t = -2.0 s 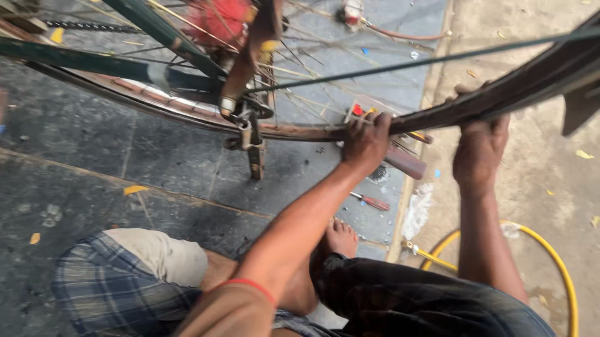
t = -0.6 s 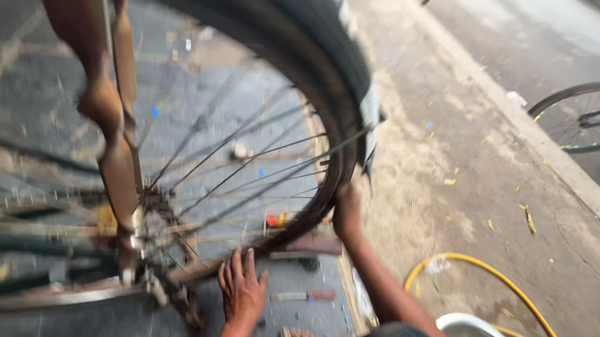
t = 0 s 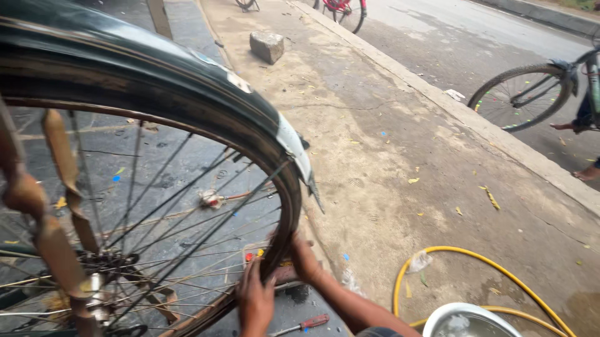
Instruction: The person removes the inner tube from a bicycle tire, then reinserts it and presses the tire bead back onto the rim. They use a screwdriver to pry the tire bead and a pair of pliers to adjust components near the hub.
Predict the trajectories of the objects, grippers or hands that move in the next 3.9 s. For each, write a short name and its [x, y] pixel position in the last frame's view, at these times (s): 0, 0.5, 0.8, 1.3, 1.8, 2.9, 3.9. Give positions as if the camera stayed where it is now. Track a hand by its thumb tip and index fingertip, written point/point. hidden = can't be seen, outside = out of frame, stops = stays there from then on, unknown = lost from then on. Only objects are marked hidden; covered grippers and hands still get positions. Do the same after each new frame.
bicycle rear wheel with black tire: [112, 243] [123, 254] [118, 254] [119, 259] [164, 240] [241, 226] [133, 250]
left hand: [274, 277]/[258, 259] [261, 282]/[247, 264] [259, 279]/[240, 270] [291, 248]/[276, 233] [254, 312]/[235, 294] [277, 253]/[258, 230] [292, 243]/[279, 232]
right hand: [293, 231]/[274, 231] [299, 216]/[281, 220] [291, 213]/[272, 220] [299, 199]/[287, 201] [286, 250]/[269, 257] [285, 236]/[272, 233] [305, 223]/[296, 212]

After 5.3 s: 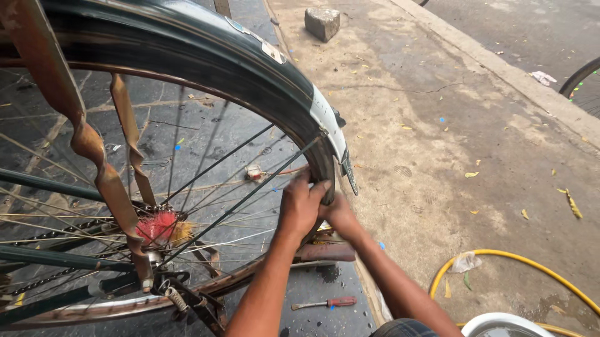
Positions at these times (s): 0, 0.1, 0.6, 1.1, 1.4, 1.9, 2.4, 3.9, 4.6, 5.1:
bicycle rear wheel with black tire: [155, 215] [155, 217] [155, 227] [159, 231] [160, 257] [171, 248] [201, 217] [226, 209] [225, 212] [220, 210]
red-handled screwdriver: [327, 303] [327, 303] [327, 303] [327, 303] [327, 303] [334, 305] [337, 277] [325, 256] [348, 273] [251, 260]
left hand: [330, 183]/[325, 169] [330, 171]/[314, 165] [327, 219]/[304, 197] [327, 197]/[313, 181] [274, 287]/[266, 267] [275, 298]/[262, 274] [271, 284]/[253, 262] [266, 275]/[251, 261] [276, 280]/[260, 265] [266, 272]/[247, 256]
right hand: [315, 205]/[315, 199] [322, 197]/[321, 182] [304, 226]/[307, 223] [336, 207]/[330, 202] [336, 303]/[339, 289] [352, 310]/[349, 310] [370, 276]/[360, 268] [350, 252]/[346, 242] [375, 274]/[380, 274] [289, 260]/[295, 255]

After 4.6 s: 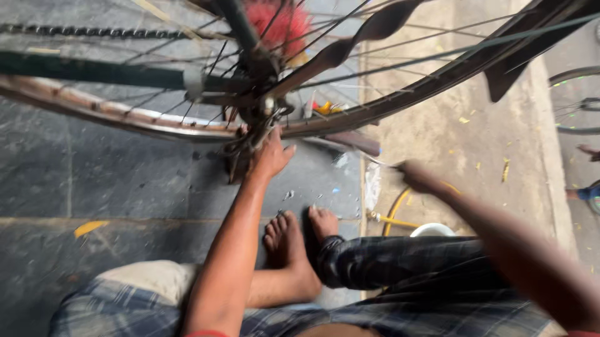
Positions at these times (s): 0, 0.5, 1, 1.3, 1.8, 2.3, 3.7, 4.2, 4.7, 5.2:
bicycle rear wheel with black tire: [267, 47] [264, 41] [260, 47] [250, 44] [243, 40] [252, 35] [253, 49] [255, 45] [254, 43] [259, 49]
red-handled screwdriver: [392, 167] [333, 120] [307, 129] [313, 163] [399, 131] [363, 136] [378, 138] [396, 144] [324, 114] [320, 145]
left hand: [297, 147]/[280, 125] [291, 135]/[275, 110] [287, 134]/[278, 115] [288, 136]/[275, 112] [297, 145]/[284, 122] [294, 142]/[281, 111] [289, 146]/[283, 119] [303, 149]/[303, 128] [280, 139]/[269, 115] [278, 135]/[267, 111]
right hand: [392, 174]/[393, 175] [341, 134]/[344, 131] [313, 141]/[317, 146] [310, 175]/[316, 164] [383, 135]/[384, 132] [362, 146]/[348, 133] [388, 141]/[382, 130] [394, 148]/[400, 148] [339, 125]/[342, 127] [319, 139]/[323, 139]

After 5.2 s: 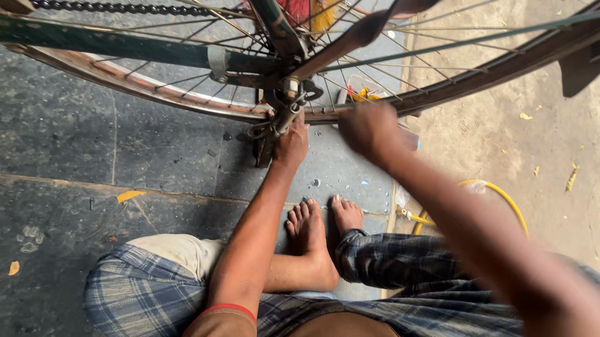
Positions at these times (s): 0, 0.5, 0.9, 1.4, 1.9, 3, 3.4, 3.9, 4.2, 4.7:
bicycle rear wheel with black tire: [295, 28] [278, 22] [249, 29] [216, 12] outside outside outside outside outside [296, 8]
red-handled screwdriver: [350, 132] [345, 158] [342, 174] [338, 177] stops
left hand: [310, 121]/[299, 94] [324, 122]/[325, 99] [338, 118]/[338, 99] [309, 142]/[310, 130] [328, 135]/[328, 129] [371, 90]/[367, 87] [377, 93]/[372, 89] [379, 89]/[368, 93] [376, 90]/[365, 93] [362, 99]/[354, 100]
right hand: [352, 127]/[356, 128] [425, 157]/[424, 150] [341, 177]/[350, 165] [322, 134]/[322, 130] [327, 142]/[322, 128] [467, 206]/[460, 161] [469, 204]/[463, 158] [473, 204]/[468, 158] [472, 205]/[465, 162] [467, 203]/[461, 156]

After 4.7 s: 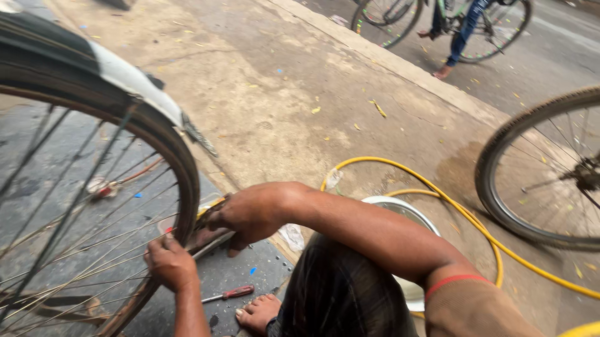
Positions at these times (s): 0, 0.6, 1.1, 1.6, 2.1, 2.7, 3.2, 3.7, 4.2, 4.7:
bicycle rear wheel with black tire: [47, 243] [87, 232] [53, 245] [17, 259] outside outside outside outside outside outside
clear plastic tool box: [192, 232] [192, 232] [192, 232] [192, 232] [192, 232] [192, 232] [192, 232] [225, 249] [234, 255] [236, 253]
flat file with reddish-brown sandpaper: [208, 237] [208, 237] [208, 237] [208, 237] [208, 237] [208, 237] [208, 237] [237, 241] [233, 250] [232, 243]
yellow patch packet: hidden hidden hidden hidden [207, 212] [207, 212] [207, 212] [226, 233] [220, 235] [233, 220]
left hand: [168, 236]/[165, 241] [163, 233]/[164, 243] [167, 236]/[162, 237] [174, 231]/[168, 226] [176, 232]/[166, 233] [180, 235]/[172, 237] [169, 247]/[163, 247] [172, 246]/[164, 247] [178, 238]/[169, 246] [175, 241]/[168, 243]
right hand: [234, 259]/[209, 233] [233, 259]/[205, 237] [237, 255]/[215, 228] [242, 245]/[222, 218] [250, 206]/[241, 177] [247, 195]/[243, 170] [226, 264]/[204, 239] [248, 272]/[245, 262] [248, 268]/[223, 237] [264, 242]/[248, 230]

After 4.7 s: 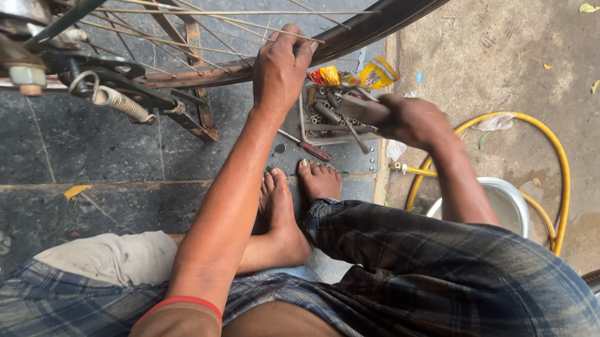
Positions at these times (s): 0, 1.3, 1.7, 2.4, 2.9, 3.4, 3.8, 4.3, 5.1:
bicycle rear wheel with black tire: [75, 19] outside stops
flat file with reddish-brown sandpaper: [364, 110] [392, 92] [392, 95] [393, 96] [390, 98] [370, 110] [358, 112] [374, 108] [346, 119]
black-handled scissors: hidden [403, 58] [406, 63] [412, 62] [406, 66] [364, 86] [342, 94] stops
yellow patch packet: [375, 75] [369, 103] [374, 103] [388, 100] [394, 102] [377, 114] [403, 113] stops
small metal valve part: hidden hidden hidden hidden hidden hidden [318, 103] [322, 119] [311, 111]
left hand: [310, 45]/[302, 40] [311, 108]/[315, 105] [319, 110]/[313, 105] [315, 113]/[311, 108] [316, 115]/[311, 110] [316, 118]/[313, 113] [315, 108]/[313, 98] [312, 116]/[314, 110] [313, 112]/[312, 106]
right hand: [382, 132]/[378, 101] [387, 120]/[399, 89] [386, 122]/[400, 95] [387, 122]/[398, 96] [385, 124]/[396, 98] [370, 126]/[376, 105] [347, 127]/[358, 102] [337, 122]/[336, 115] [358, 110]/[363, 110]

